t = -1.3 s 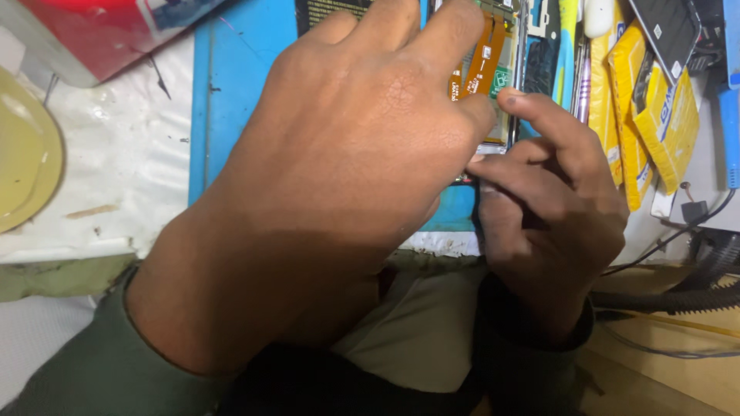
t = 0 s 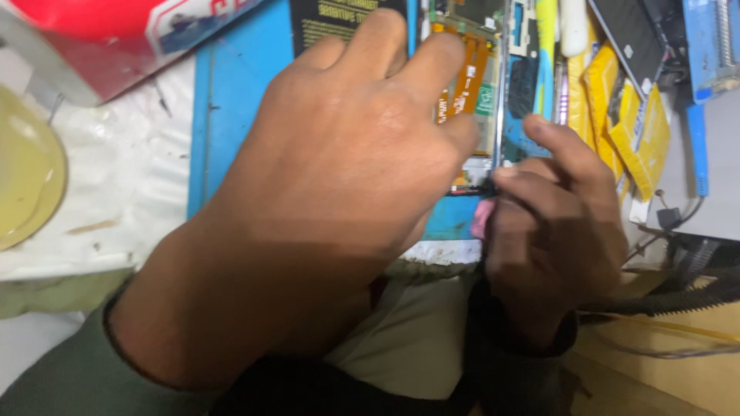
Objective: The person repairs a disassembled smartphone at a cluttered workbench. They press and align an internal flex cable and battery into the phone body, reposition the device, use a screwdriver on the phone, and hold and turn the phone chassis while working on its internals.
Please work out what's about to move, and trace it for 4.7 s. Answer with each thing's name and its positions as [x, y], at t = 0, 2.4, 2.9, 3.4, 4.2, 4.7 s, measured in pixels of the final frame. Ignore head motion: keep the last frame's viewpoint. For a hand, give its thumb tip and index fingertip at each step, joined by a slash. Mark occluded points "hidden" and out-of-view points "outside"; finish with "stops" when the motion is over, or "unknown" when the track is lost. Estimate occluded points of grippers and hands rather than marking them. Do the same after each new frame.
silver screwdriver: hidden hidden hidden hidden [719, 107] [572, 72]
opened smartphone with orange flex cables: [467, 83] [462, 80] [464, 84] [462, 83] [457, 86] [442, 96]
left hand: [390, 192]/[423, 159] [403, 162]/[458, 148] [416, 175]/[442, 146] [414, 171]/[435, 152] [412, 176]/[424, 152] [244, 90]/outside

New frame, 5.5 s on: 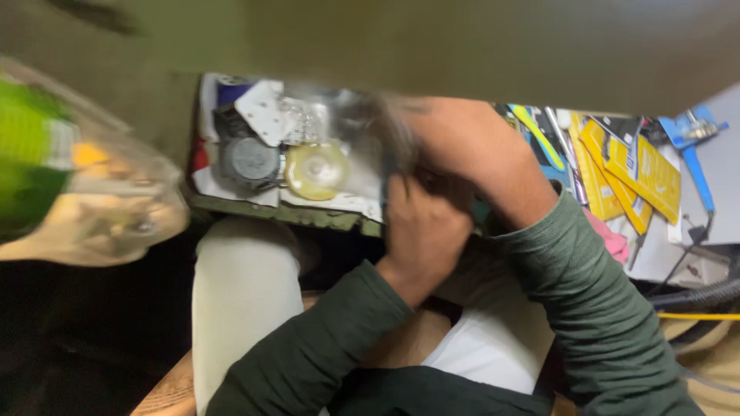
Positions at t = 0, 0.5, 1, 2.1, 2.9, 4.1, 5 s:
red and white glue tube: [420, 130] [429, 140] [434, 132] [447, 106] [428, 116] [399, 108] [400, 106]
silver screwdriver: [399, 144] [448, 134] [455, 142] hidden [540, 125] stops
pink cloth: [609, 240] hidden hidden hidden [546, 245] [537, 248] [537, 248]
bunch of yellow packets: [624, 173] [624, 173] [624, 173] [624, 173] [624, 173] [608, 133] [608, 119]
left hand: [452, 204]/[445, 189] [461, 189]/[449, 179] [462, 191]/[449, 176] [463, 191]/[450, 172] [436, 190]/[420, 186] [407, 179]/[399, 174] [410, 181]/[401, 174]
right hand: [395, 127]/[376, 105] [437, 134]/[429, 106] [451, 128]/[450, 103] [503, 143]/[492, 115] [603, 254]/[608, 240] [622, 162]/[655, 114] [626, 156]/[663, 114]

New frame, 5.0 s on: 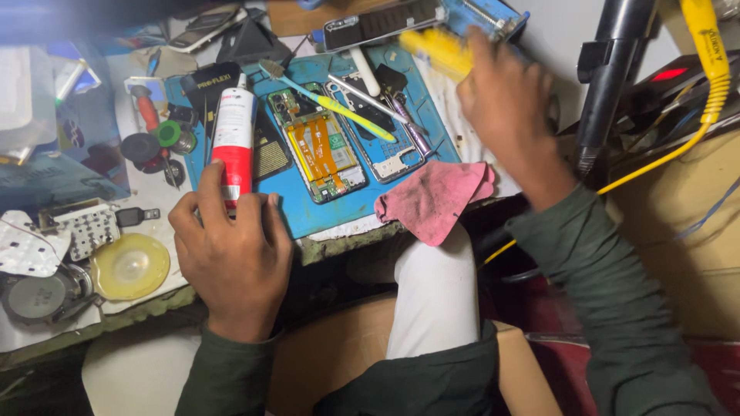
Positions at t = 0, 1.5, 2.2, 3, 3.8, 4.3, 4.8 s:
red and white glue tube: [232, 141] [230, 139] [236, 134] [247, 122] stops
pink cloth: [436, 198] [424, 197] [461, 131] [480, 111] stops
bunch of yellow packets: [442, 52] [457, 74] stops
left hand: [270, 205]/[257, 204] [265, 207]/[254, 205] [276, 196]/[260, 194] outside [336, 342]/[331, 348] unknown
right hand: [467, 79]/[472, 29] [459, 208]/[440, 195] [468, 172]/[470, 155] [385, 303]/[389, 295] unknown

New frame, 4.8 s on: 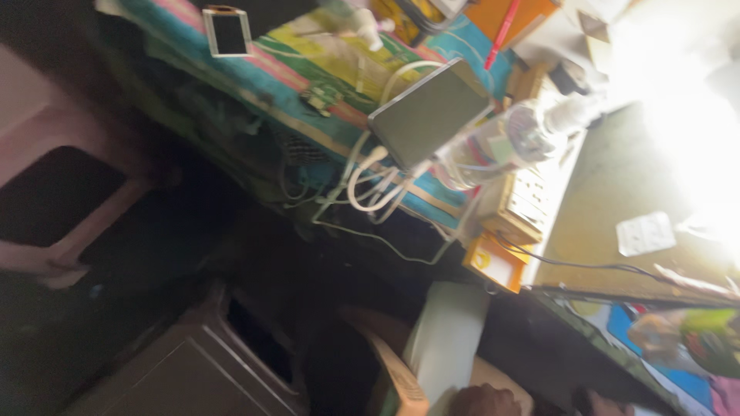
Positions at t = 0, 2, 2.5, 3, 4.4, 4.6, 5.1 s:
opened smartphone with orange flex cables: [674, 330] [674, 330] [674, 330] [674, 330] [664, 342] stops

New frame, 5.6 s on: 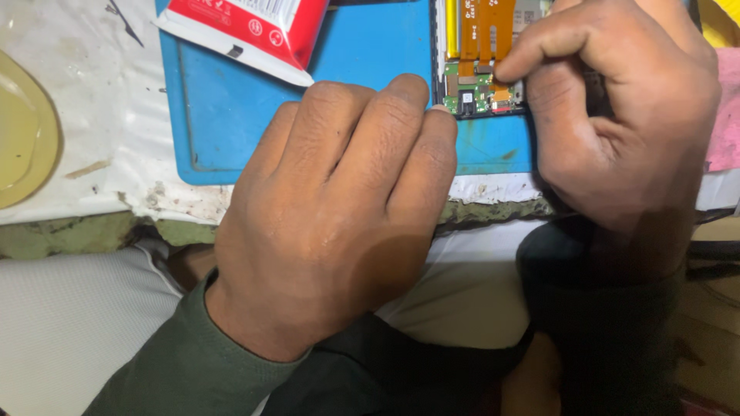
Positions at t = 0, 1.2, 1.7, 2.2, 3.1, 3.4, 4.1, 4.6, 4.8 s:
opened smartphone with orange flex cables: [486, 32] outside [526, 23] outside outside outside outside outside outside
left hand: [413, 152]/[421, 119] [477, 84]/outside outside outside outside outside outside outside outside
right hand: [565, 69]/[524, 72] [581, 49]/[585, 5] [538, 59]/[539, 35] [525, 107]/[506, 53] [515, 63]/[521, 49] [515, 83]/[504, 65] [503, 93]/[494, 70] [521, 90]/[506, 68] [523, 76]/[522, 74]

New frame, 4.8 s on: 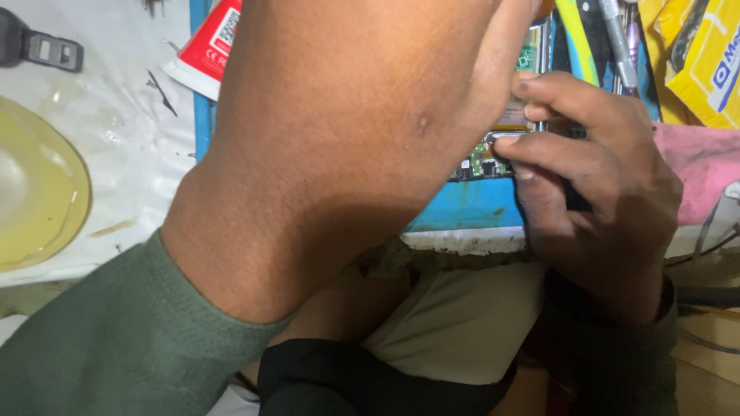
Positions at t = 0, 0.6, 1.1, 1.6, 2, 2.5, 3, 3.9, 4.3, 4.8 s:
opened smartphone with orange flex cables: [520, 72] [521, 82] [521, 82] [524, 85] [528, 71] [532, 117] [534, 119] [530, 101] [536, 119] [536, 122]
left hand: [479, 23]/[510, 4] [478, 13]/[503, 8] [477, 19]/[503, 13] [492, 14]/[508, 18] [496, 15]/[507, 13] [527, 21]/[536, 19] [535, 24]/[549, 20] [526, 33]/[538, 21] [547, 28]/[559, 16] [567, 31]/[578, 19]
right hand: [510, 145]/[510, 146] [513, 160]/[505, 146] [522, 159]/[519, 141] [517, 159]/[505, 138] [510, 153]/[504, 157] [541, 153]/[512, 142] [530, 148]/[507, 139] [524, 142]/[526, 133] [519, 150]/[510, 143] [518, 132]/[499, 133]

